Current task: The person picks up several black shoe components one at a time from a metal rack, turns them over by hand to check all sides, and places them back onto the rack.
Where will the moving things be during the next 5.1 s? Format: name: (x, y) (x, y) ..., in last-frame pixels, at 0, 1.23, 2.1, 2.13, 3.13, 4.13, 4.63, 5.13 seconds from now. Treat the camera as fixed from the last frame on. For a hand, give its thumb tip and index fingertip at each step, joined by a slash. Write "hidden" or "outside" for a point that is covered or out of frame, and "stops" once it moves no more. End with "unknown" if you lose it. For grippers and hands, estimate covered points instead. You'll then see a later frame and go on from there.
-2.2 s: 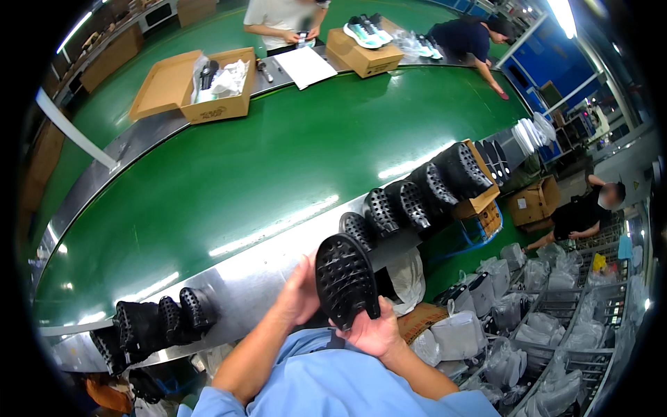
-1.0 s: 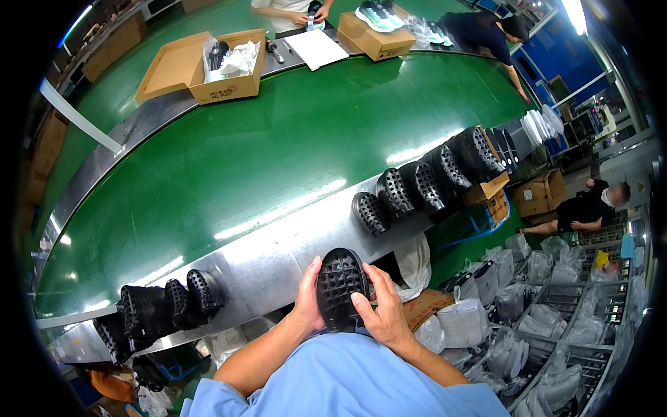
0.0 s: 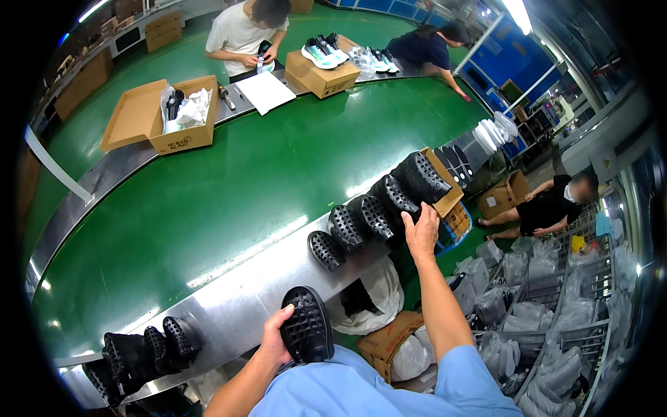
stack of black perforated shoe components: (306, 324) (287, 297) (285, 300) (284, 300) (303, 316) (305, 315) (310, 313) (304, 313)
black perforated shoe component: (401, 196) (314, 311) (318, 313) (318, 313) (400, 196) (394, 197) stops
left hand: (289, 308)/(313, 305) (277, 286)/(294, 283) (274, 287)/(295, 283) (274, 287)/(295, 283) (276, 294)/(303, 295) (282, 291)/(297, 289) (291, 299)/(288, 274) (303, 320)/(289, 277)
right hand: (406, 214)/(423, 202) (357, 318)/(337, 331) (358, 319)/(344, 332) (358, 319)/(344, 332) (407, 212)/(422, 201) (313, 336)/(321, 311) (311, 346)/(313, 305) (319, 338)/(332, 305)

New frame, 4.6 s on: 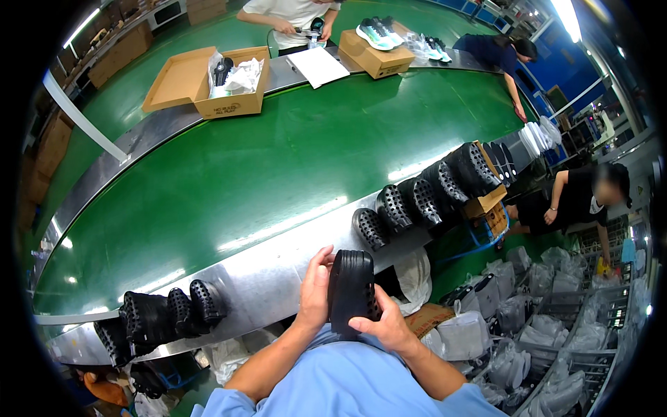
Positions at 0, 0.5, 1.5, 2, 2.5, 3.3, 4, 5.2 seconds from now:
stack of black perforated shoe components: (352, 290) (345, 289) (329, 306) (330, 309) (334, 304) (349, 305) (338, 312) (345, 309)
left hand: (336, 273)/(333, 248) (347, 295)/(334, 250) (308, 293)/(324, 271) (309, 296)/(324, 271) (319, 289)/(324, 270) (351, 307)/(334, 265) (318, 300)/(331, 274) (337, 299)/(333, 268)
right hand: (349, 324)/(355, 282) (357, 317)/(373, 285) (387, 308)/(363, 304) (388, 311)/(364, 304) (381, 311)/(365, 300) (345, 327)/(361, 287) (383, 316)/(360, 299) (372, 318)/(363, 291)

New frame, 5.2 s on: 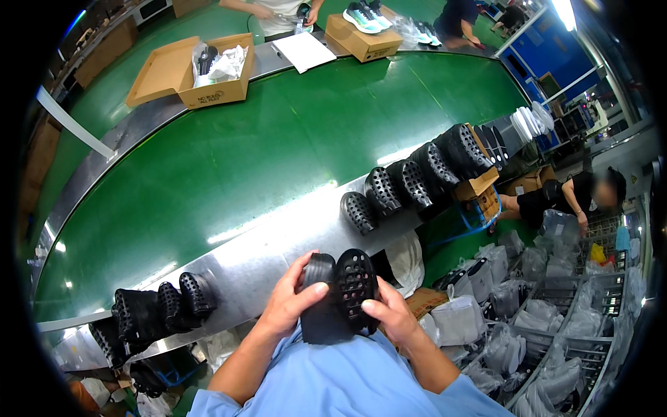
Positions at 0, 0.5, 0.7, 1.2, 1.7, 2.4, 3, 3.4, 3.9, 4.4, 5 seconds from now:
stack of black perforated shoe components: (333, 296) (324, 278) (337, 276) (458, 168) (442, 165) stops
black perforated shoe component: (384, 190) (384, 190) (384, 190) (384, 190) (384, 190) (384, 190) (384, 190) (384, 190) (359, 240) (331, 275) (377, 227)
left hand: (324, 287)/(320, 254) (325, 279)/(307, 236) (330, 278)/(314, 229) (325, 270)/(325, 257) (322, 279)/(325, 272) (319, 277)/(323, 275) (298, 313)/(295, 309) (289, 318)/(288, 316) (301, 273)/(314, 274) (302, 254)/(326, 257) (301, 264)/(314, 266)
right hand: (362, 305)/(352, 277) (338, 312)/(355, 257) (364, 302)/(351, 269) (453, 193)/(475, 174) (440, 182)/(467, 172) (421, 212)/(438, 201) (394, 238)/(402, 227) (391, 213)/(409, 200) (394, 250)/(374, 256) (360, 286)/(341, 292) (394, 250)/(396, 244)

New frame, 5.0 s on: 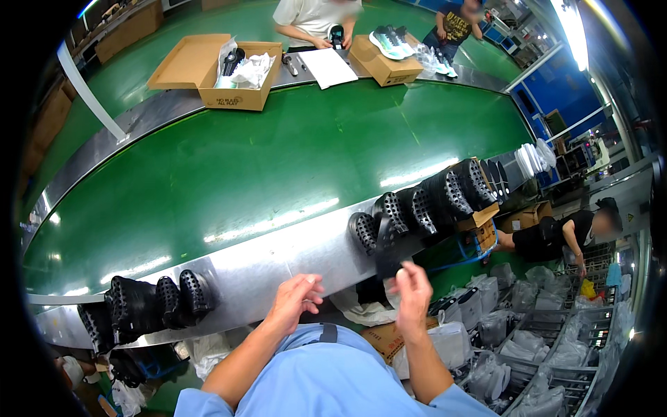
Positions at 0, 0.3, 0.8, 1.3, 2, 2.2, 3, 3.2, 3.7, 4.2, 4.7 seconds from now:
black perforated shoe component: (387, 248) (405, 214) (395, 215) (398, 212) (350, 270) (347, 277) (391, 245) (413, 217) (394, 214) stops
left hand: (309, 276)/(320, 279) (306, 292)/(313, 295) (301, 293)/(307, 296) (302, 291)/(308, 294) (328, 268)/(343, 261) (326, 272)/(338, 264) (320, 280)/(325, 274) (312, 290)/(318, 289) (303, 292)/(309, 294) (305, 292)/(311, 293) (299, 297)/(305, 298)
right hand: (400, 272)/(402, 266) (413, 234)/(424, 229) (391, 238)/(417, 225) (395, 236)/(419, 224) (379, 292)/(344, 296) (376, 297)/(342, 304) (390, 278)/(380, 265) (402, 243)/(427, 234) (410, 240)/(435, 232) (421, 235)/(440, 227) (416, 256)/(421, 256)

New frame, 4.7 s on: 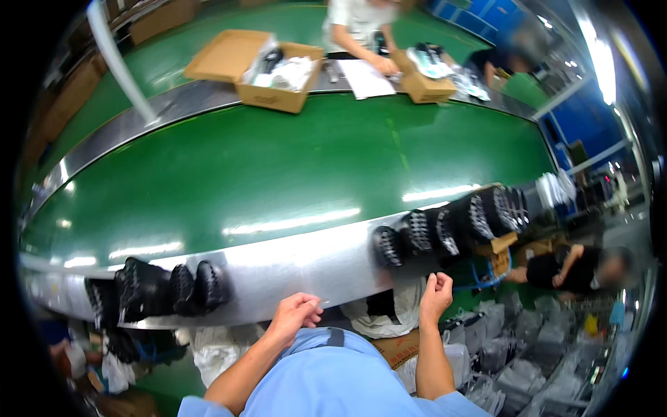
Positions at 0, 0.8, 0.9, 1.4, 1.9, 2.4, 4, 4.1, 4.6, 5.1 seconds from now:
black perforated shoe component: (182, 288) (180, 287) (176, 288) (247, 329) (235, 328) (213, 324) (178, 290) (175, 291) (217, 310) (223, 307)
left hand: (318, 302)/(323, 303) (195, 302)/(175, 296) (188, 308)/(170, 303) (234, 356)/(253, 347) (226, 354)/(242, 345) (199, 347)/(209, 338) (194, 311)/(169, 307) (193, 312)/(166, 309) (204, 341)/(230, 334) (210, 339)/(243, 331)
right hand: (434, 275)/(439, 275) (323, 299)/(325, 299) (318, 296)/(319, 296) (260, 318)/(261, 330) (245, 318)/(249, 331) (238, 311)/(236, 320) (256, 301)/(256, 303) (255, 302)/(255, 303) (227, 296)/(223, 288) (228, 297)/(226, 289)

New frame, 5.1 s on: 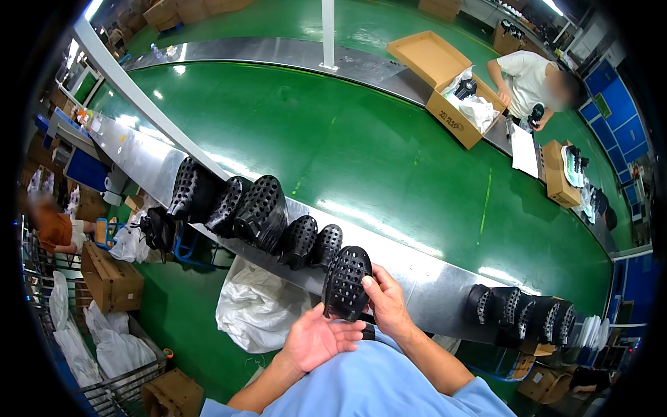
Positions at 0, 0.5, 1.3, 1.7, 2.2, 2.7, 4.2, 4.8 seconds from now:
black perforated shoe component: (347, 281) (346, 280) (301, 241) (303, 241) (306, 240) (300, 241) (299, 236) (299, 236)
left hand: (314, 303)/(353, 312) (311, 302)/(338, 315) (307, 269)/(281, 253) (300, 275)/(274, 259) (305, 270)/(279, 255) (253, 262)/(238, 256) (306, 309)/(302, 314) (309, 375)/(310, 380)
right hand: (364, 277)/(357, 266) (364, 278)/(360, 262) (349, 268)/(348, 255) (312, 260)/(310, 242) (308, 263)/(307, 239) (317, 251)/(318, 231) (419, 339)/(421, 329) (407, 363)/(406, 354)

